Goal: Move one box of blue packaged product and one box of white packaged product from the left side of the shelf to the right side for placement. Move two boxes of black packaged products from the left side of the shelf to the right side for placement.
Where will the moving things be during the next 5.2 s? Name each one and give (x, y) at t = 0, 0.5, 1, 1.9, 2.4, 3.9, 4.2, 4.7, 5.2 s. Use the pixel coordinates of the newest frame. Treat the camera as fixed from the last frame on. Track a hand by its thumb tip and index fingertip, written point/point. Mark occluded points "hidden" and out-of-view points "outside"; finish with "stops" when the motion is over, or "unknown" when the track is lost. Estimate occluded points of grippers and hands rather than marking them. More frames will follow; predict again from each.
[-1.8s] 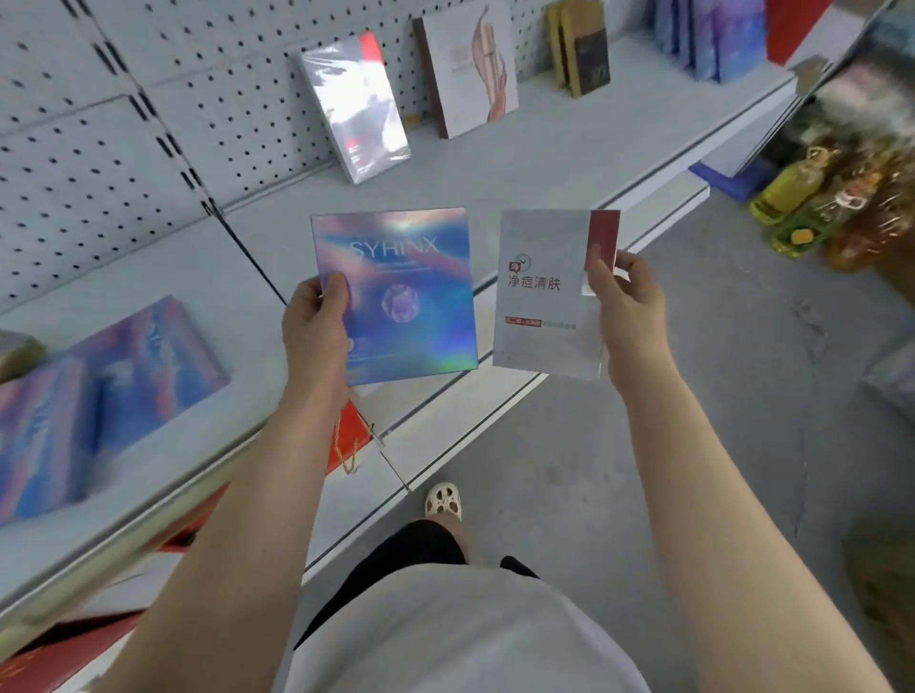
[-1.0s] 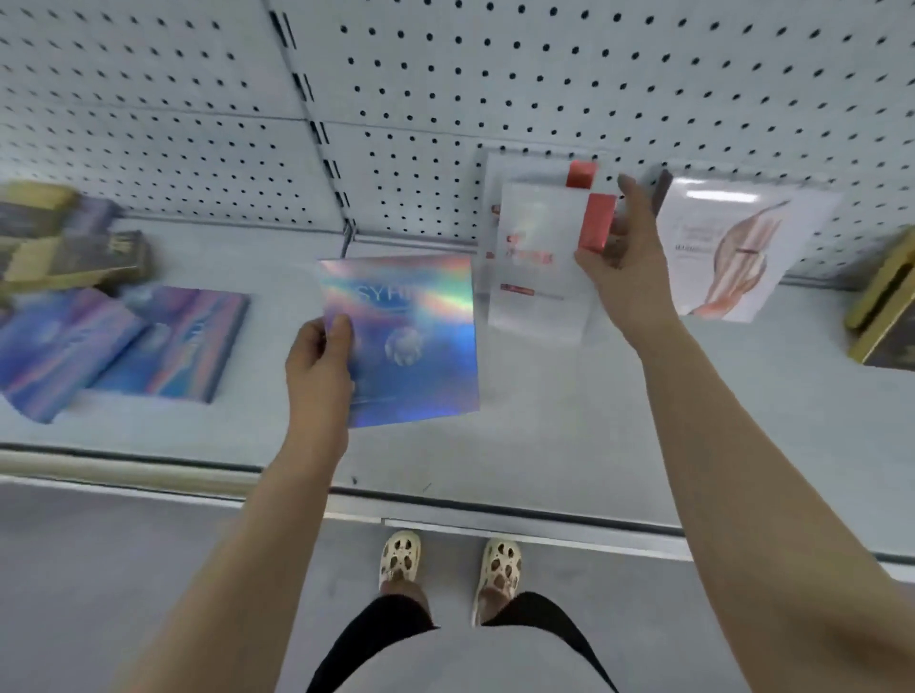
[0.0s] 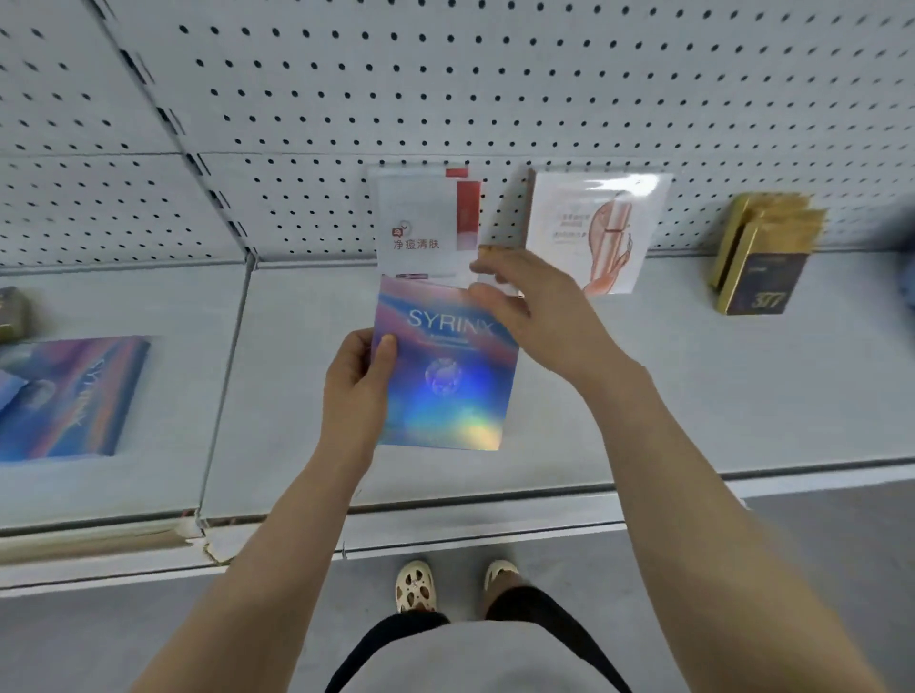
blue holographic SYRINX box: (445, 367) (745, 351) (887, 264) (849, 225) (867, 217) stops
left hand: (391, 341)/(397, 352) (687, 333)/(684, 314) (807, 275)/(826, 222) (790, 275)/(802, 219) (804, 290)/(791, 261) outside outside outside outside
right hand: (476, 287)/(476, 270) (808, 305)/(804, 293) outside outside (878, 281)/(874, 250) outside outside outside outside

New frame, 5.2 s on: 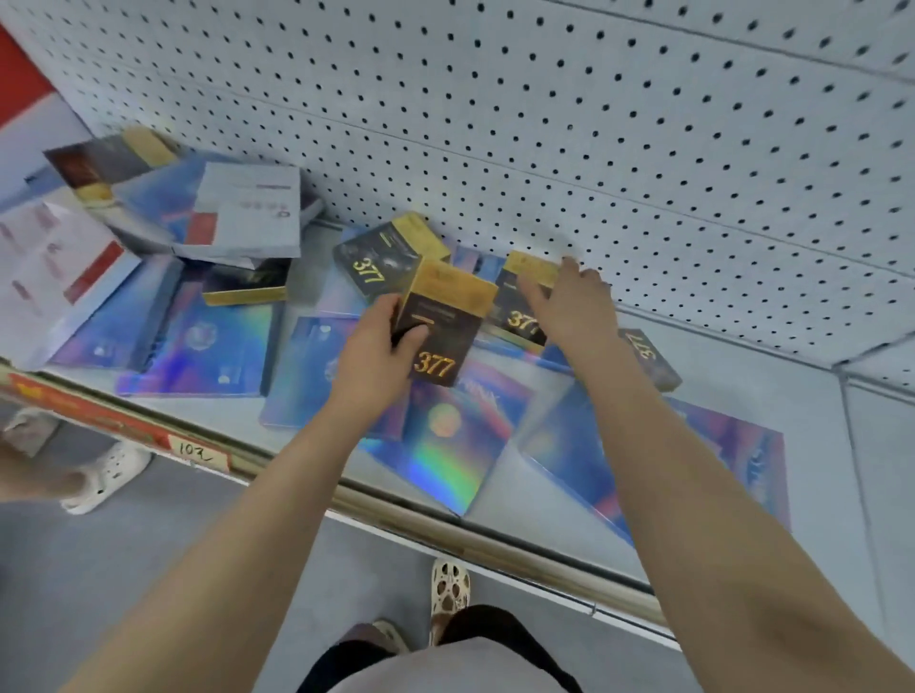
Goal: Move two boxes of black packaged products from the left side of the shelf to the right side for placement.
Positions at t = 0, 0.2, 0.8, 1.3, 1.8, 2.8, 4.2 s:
black and gold 377 box: (442, 323) (398, 316) (381, 346) (576, 553) outside outside outside
black and gold 377 box: (526, 300) (518, 288) (529, 352) outside outside outside outside
left hand: (422, 329)/(413, 308) (382, 322)/(370, 312) (347, 330)/(354, 331) (555, 524)/(557, 521) outside outside outside
right hand: (525, 278)/(566, 274) (476, 307)/(545, 272) (551, 346)/(551, 354) outside outside outside outside

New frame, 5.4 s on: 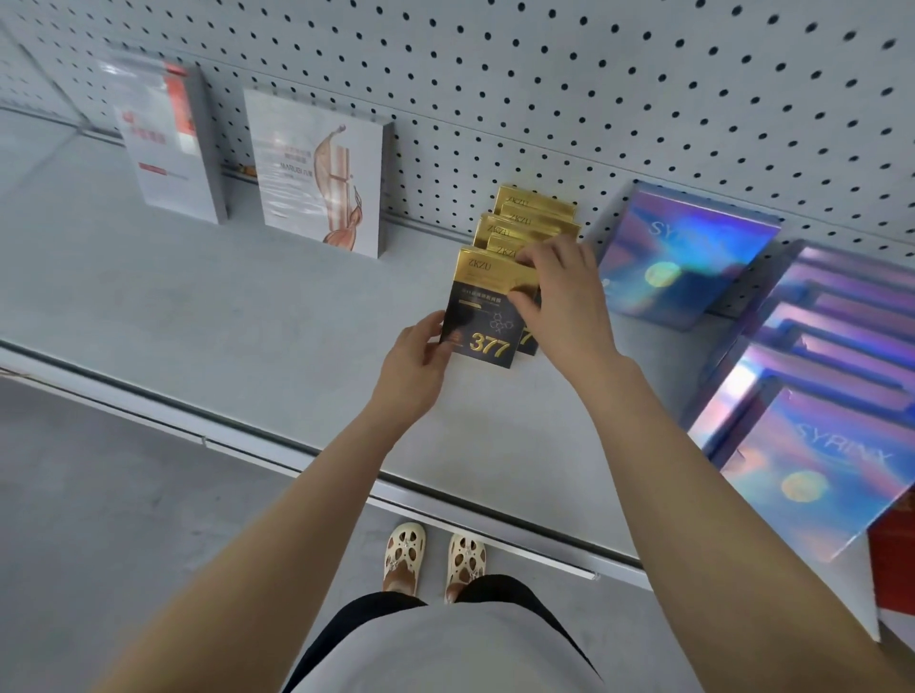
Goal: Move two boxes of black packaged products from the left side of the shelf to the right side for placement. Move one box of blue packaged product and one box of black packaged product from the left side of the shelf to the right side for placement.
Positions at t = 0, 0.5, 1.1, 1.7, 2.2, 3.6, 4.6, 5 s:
black and gold 377 box: (489, 307) (468, 304) hidden hidden hidden hidden (480, 281) (480, 281)
left hand: (445, 337)/(445, 310) (302, 368)/(316, 347) outside outside outside outside outside outside
right hand: (515, 292)/(523, 260) (439, 304)/(444, 281) outside outside outside outside outside outside

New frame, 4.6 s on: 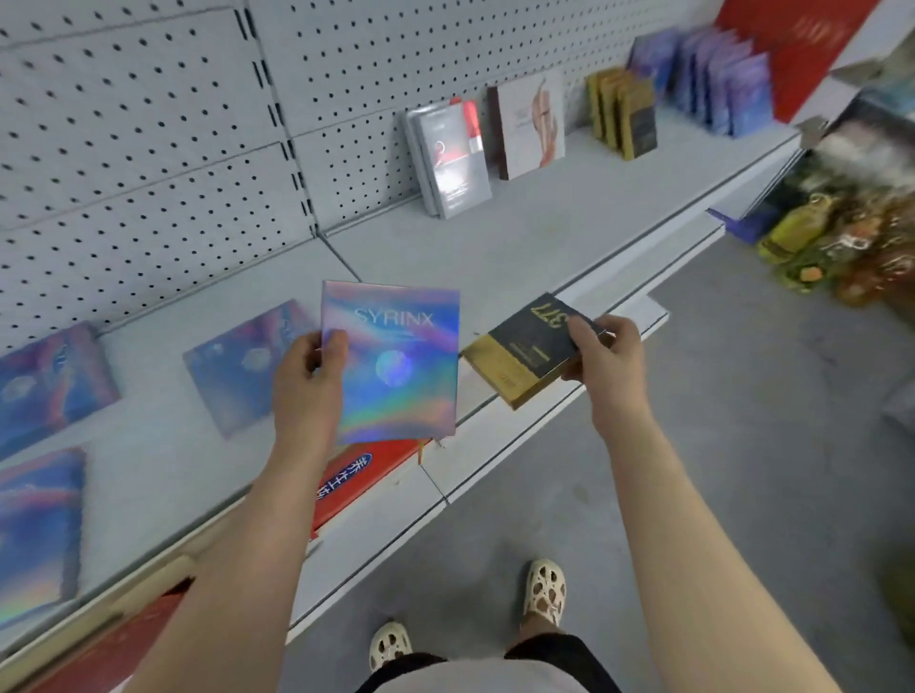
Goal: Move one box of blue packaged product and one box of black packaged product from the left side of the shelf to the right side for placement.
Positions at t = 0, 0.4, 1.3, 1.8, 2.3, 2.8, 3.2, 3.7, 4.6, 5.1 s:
black and gold 377 box: (529, 350) (695, 267) (720, 117) (661, 120) (655, 123) (688, 74) stops
blue holographic SYRINX box: (390, 363) (555, 290) (617, 155) (611, 169) (614, 171) (653, 154) (661, 101) (627, 111) (621, 103) (621, 103)
left hand: (334, 336)/(340, 359) (542, 256)/(540, 268) (623, 114)/(628, 121) (633, 128)/(636, 141) (640, 124)/(641, 136) (683, 98)/(675, 111) (695, 71)/(684, 58) (663, 101)/(653, 86) (679, 94)/(667, 86) (682, 236)/(667, 233)
right hand: (575, 322)/(589, 324) (720, 265)/(731, 258) (739, 120)/(736, 115) (671, 122)/(662, 83) (663, 121)/(652, 90) (698, 83)/(685, 77) (712, 45)/(705, 34) (675, 57)/(665, 43) (688, 76)/(677, 70) (675, 192)/(658, 195)

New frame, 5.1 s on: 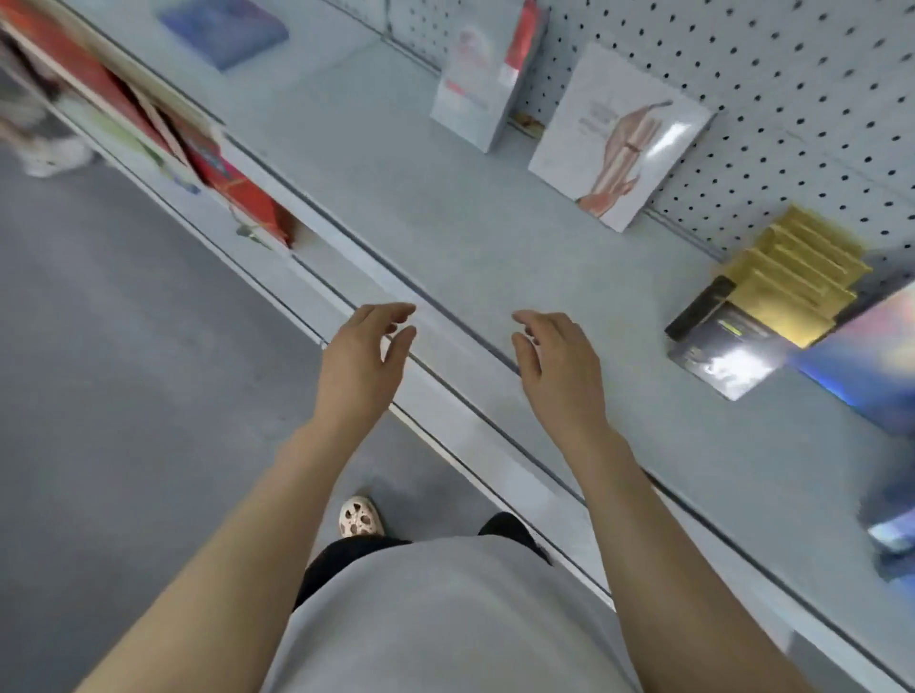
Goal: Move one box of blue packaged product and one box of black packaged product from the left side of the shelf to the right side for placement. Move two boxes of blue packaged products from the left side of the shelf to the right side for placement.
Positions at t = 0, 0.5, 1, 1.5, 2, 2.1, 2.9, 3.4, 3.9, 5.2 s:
blue holographic SYRINX box: (224, 29) (224, 29) (224, 29) (219, 29) outside outside outside outside outside (408, 372)
blue holographic SYRINX box: hidden hidden outside outside outside outside outside outside outside (419, 227)
left hand: (405, 327)/(410, 308) (114, 265)/(119, 253) (28, 65)/(34, 59) outside outside outside outside outside outside (450, 170)/(441, 170)
right hand: (524, 336)/(519, 318) (234, 211)/(239, 196) (168, 30)/(189, 9) (196, 31)/(256, 13) outside outside outside outside outside (465, 386)/(469, 417)

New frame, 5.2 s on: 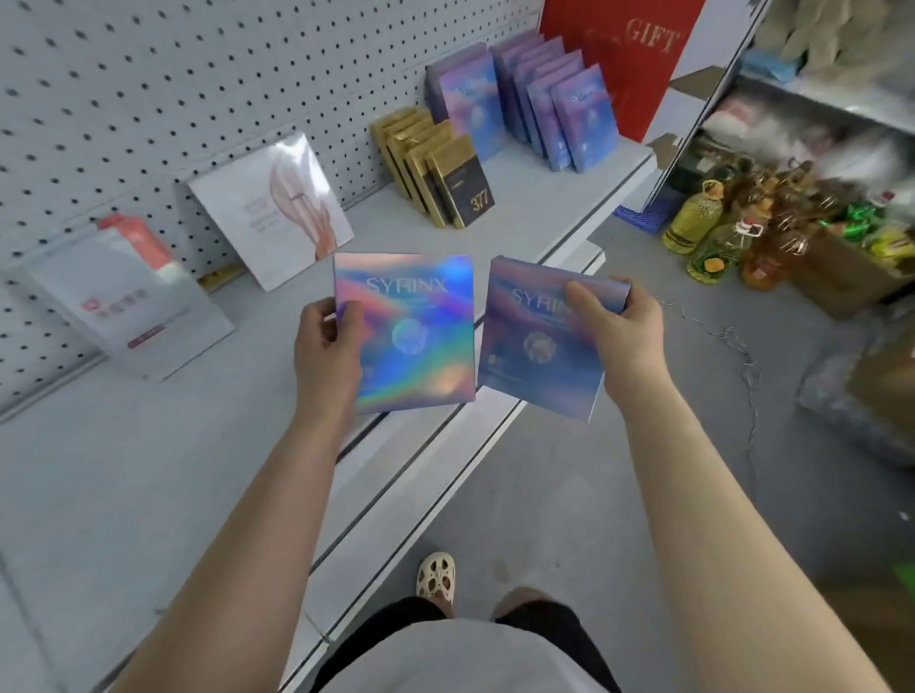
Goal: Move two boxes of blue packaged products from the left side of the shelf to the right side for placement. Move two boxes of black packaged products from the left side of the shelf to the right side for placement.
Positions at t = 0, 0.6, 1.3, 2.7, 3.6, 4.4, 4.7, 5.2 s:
blue holographic SYRINX box: (546, 339) (622, 167) (527, 106) (495, 57) (495, 57) hidden hidden hidden
blue holographic SYRINX box: (406, 332) (505, 193) (450, 155) (515, 112) (507, 109) hidden hidden hidden
left hand: (350, 299)/(348, 307) (463, 176)/(457, 182) (417, 137)/(412, 145) (513, 129)/(474, 117) (503, 126)/(486, 111) (442, 591)/(414, 584) outside outside
right hand: (571, 283)/(588, 287) (627, 129)/(635, 129) (519, 81)/(522, 66) (512, 83)/(500, 77) (511, 83)/(495, 73) (424, 441)/(400, 443) (270, 586)/(246, 587) outside

